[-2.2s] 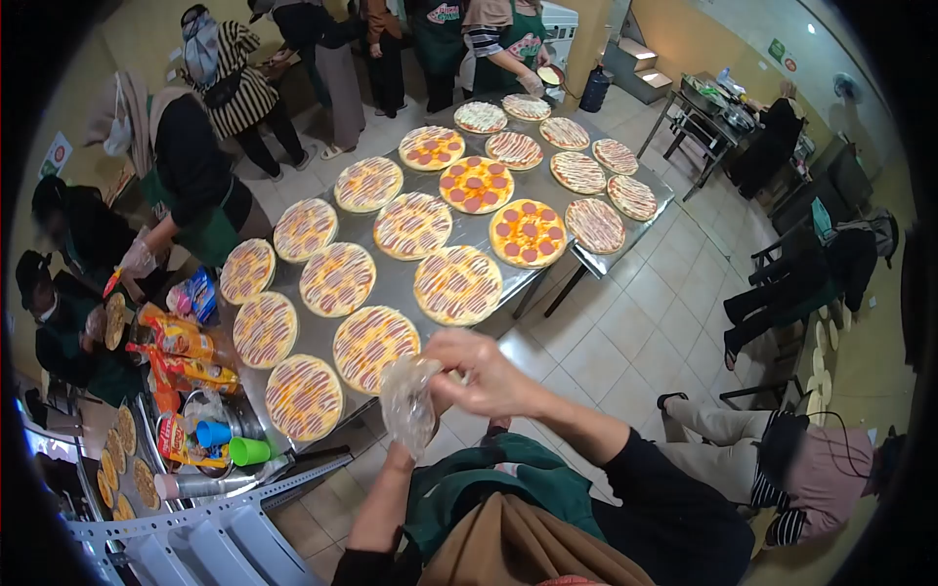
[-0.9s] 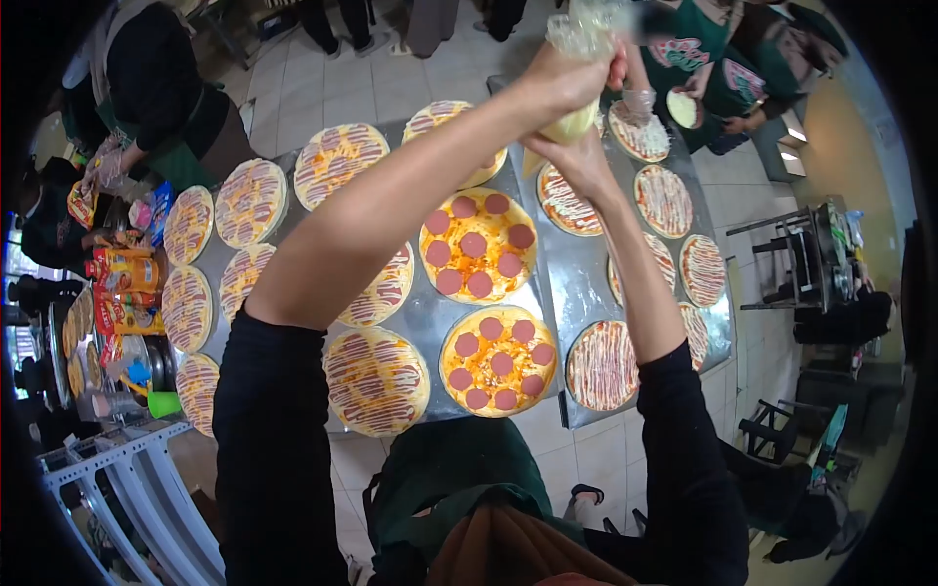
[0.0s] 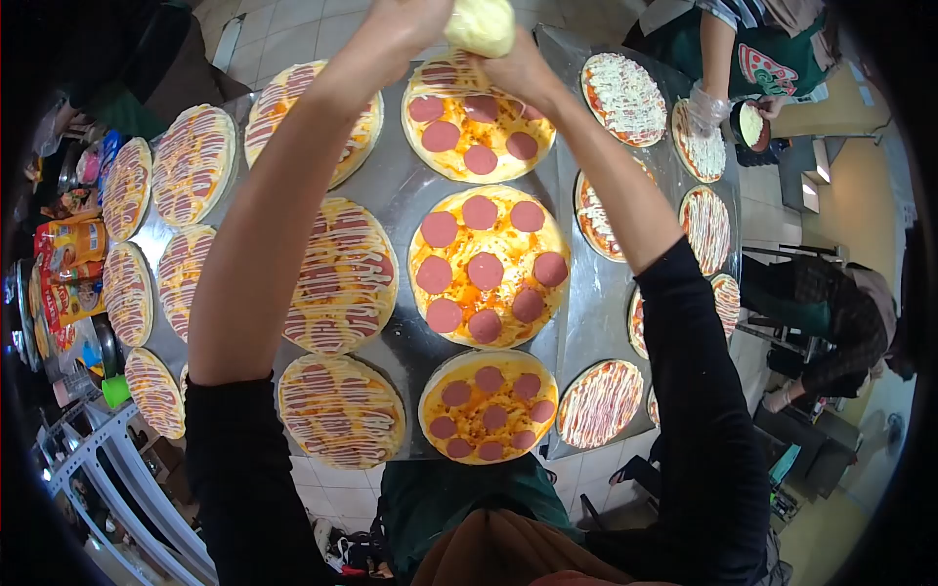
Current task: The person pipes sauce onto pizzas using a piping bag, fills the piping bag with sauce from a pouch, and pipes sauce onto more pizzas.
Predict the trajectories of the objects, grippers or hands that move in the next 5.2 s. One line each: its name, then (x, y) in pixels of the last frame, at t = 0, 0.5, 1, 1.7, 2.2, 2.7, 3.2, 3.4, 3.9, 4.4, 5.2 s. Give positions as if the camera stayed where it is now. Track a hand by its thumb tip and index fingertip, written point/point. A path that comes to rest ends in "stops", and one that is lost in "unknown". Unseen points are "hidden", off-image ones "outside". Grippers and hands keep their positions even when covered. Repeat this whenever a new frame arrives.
clear piping bag of pale yellow sauce: (479, 25) (481, 27) (550, 43) (482, 40) (389, 42) (515, 57) (526, 66) (475, 61) (519, 78) (511, 88) (480, 95)
left hand: outside outside outside/(556, 5) outside outside outside/(513, 6) (501, 2)/outside (433, 13)/(442, 10) (492, 18)/(508, 29) (488, 20)/(507, 27) (500, 27)/(505, 26)
right hand: (462, 56)/(454, 32) (455, 49)/(444, 7) (525, 69)/(520, 56) (462, 56)/(452, 22) (373, 64)/(364, 38) (494, 94)/(483, 65) (500, 98)/(489, 67) (454, 97)/(437, 65) (493, 105)/(484, 73) (468, 97)/(473, 50) (452, 136)/(450, 101)

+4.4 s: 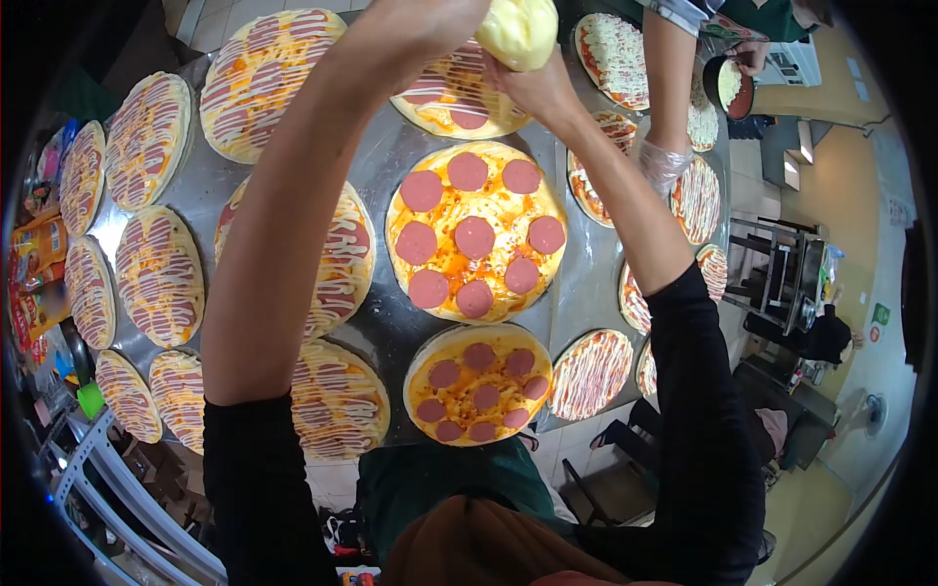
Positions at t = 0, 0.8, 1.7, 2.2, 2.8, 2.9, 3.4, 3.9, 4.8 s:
clear piping bag of pale yellow sauce: (517, 29) (480, 34) (524, 94) (465, 98) (544, 125) (577, 119) (566, 124) (487, 131) (532, 147)
left hand: outside outside (547, 12)/(579, 12) (450, 11)/(484, 2) (536, 71)/(562, 20) (559, 90)/(569, 50) (548, 70)/(576, 48) (467, 75)/(505, 50) (520, 93)/(541, 82)
right hand: (463, 38)/outside (443, 82)/(441, 42) (454, 98)/(471, 13) (414, 99)/(434, 16) (473, 149)/(508, 30) (476, 154)/(497, 41) (521, 139)/(511, 106) (459, 153)/(446, 112) (483, 165)/(462, 134)

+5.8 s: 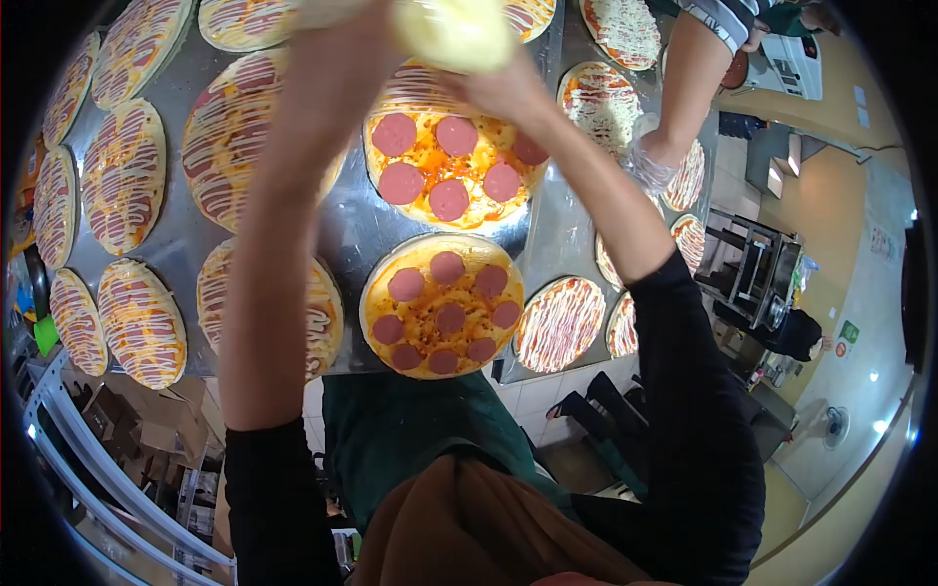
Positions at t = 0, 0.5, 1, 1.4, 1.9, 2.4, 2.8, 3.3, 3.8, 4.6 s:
clear piping bag of pale yellow sauce: (451, 31) (299, 41) (388, 45) (553, 84) (465, 74) (322, 87) (446, 98) (498, 135) (473, 157) (393, 169)
left hand: outside outside outside (549, 12)/(566, 14) outside outside (453, 17)/(477, 6) (500, 62)/(525, 55) (422, 81)/(459, 71) (370, 170)/(417, 134)
right hand: (419, 57)/(391, 17) (298, 81)/(276, 45) (358, 88)/(335, 46) (486, 111)/(471, 58) (434, 114)/(418, 67) (314, 126)/(294, 87) (413, 135)/(390, 91) (450, 166)/(426, 116) (421, 190)/(406, 132) (383, 203)/(364, 152)

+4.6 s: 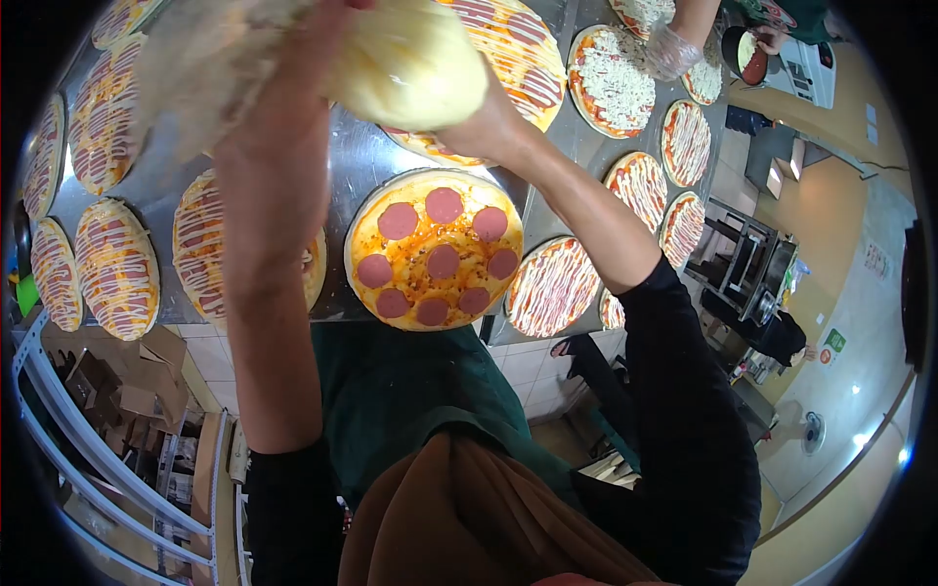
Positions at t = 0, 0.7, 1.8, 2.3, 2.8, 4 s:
clear piping bag of pale yellow sauce: (403, 63) (627, 93) (444, 121) (541, 101) (475, 139) (405, 178)
left hand: (389, 16)/(444, 1) outside/(713, 6) (339, 49)/(475, 17) (545, 75)/outside (365, 134)/(412, 65) (330, 205)/(317, 169)
right hand: (384, 118)/(369, 62) (507, 111)/(513, 40) (341, 63)/outside (463, 83)/(475, 8) (404, 131)/(408, 64) (390, 166)/(369, 136)

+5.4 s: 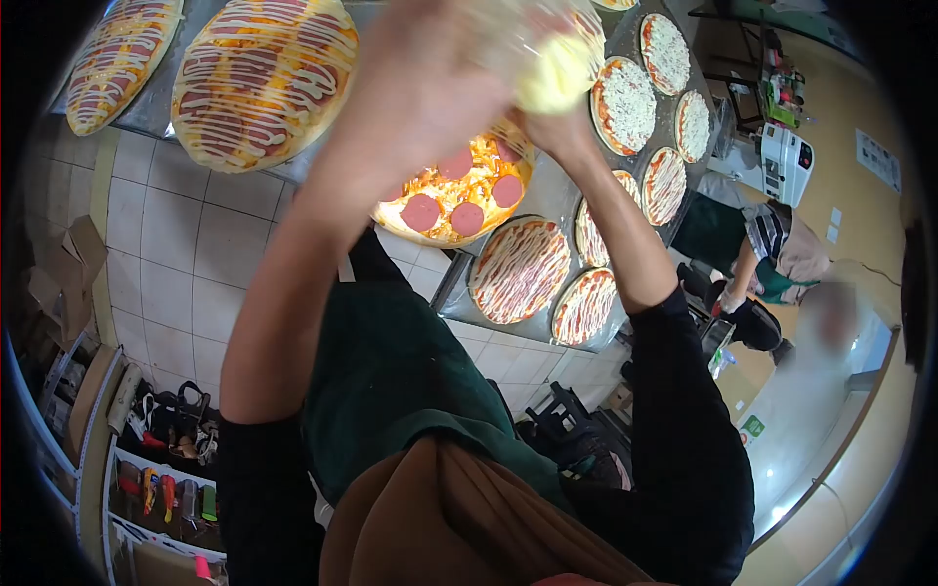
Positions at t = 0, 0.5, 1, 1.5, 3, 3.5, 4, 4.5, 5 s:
clear piping bag of pale yellow sauce: (551, 67) (563, 107) (481, 79) (335, 64) (485, 152) (472, 161) (429, 146) (374, 163) (372, 176)
left hand: outside (548, 54)/(543, 49) (447, 29)/(455, 10) (249, 19)/outside (452, 139)/(462, 121) (403, 171)/(434, 101) (314, 189)/(339, 124) (280, 181)/(279, 116) (272, 189)/(283, 153)
right hand: (464, 93)/(476, 46) (493, 118)/(509, 60) (426, 101)/(433, 37) (299, 86)/(294, 26) (443, 161)/(434, 117) (442, 171)/(431, 144) (388, 183)/(380, 130) (361, 196)/(349, 145) (357, 197)/(338, 164)

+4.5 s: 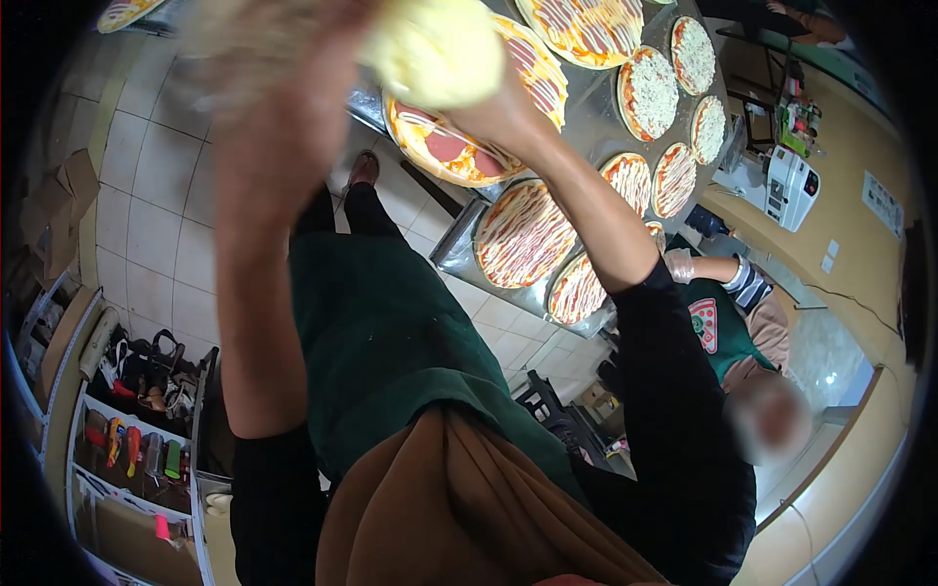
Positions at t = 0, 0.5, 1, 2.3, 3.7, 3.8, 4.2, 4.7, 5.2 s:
clear piping bag of pale yellow sauce: (431, 51) (425, 65) (438, 86) (509, 76) (573, 46) (536, 20) (508, 25) (410, 133) (110, 381)
left hand: (335, 36)/outside (325, 40)/(347, 11) (366, 46)/(400, 29) (455, 16)/outside (526, 2)/outside outside outside (274, 110)/(297, 27) (48, 407)/(78, 396)
right hand: (401, 94)/(399, 44) (394, 98)/(384, 57) (401, 123)/(392, 70) (458, 103)/(470, 35) (536, 59)/(536, 23) (473, 20)/outside (463, 29)/outside (430, 193)/(411, 142) (167, 454)/(75, 324)

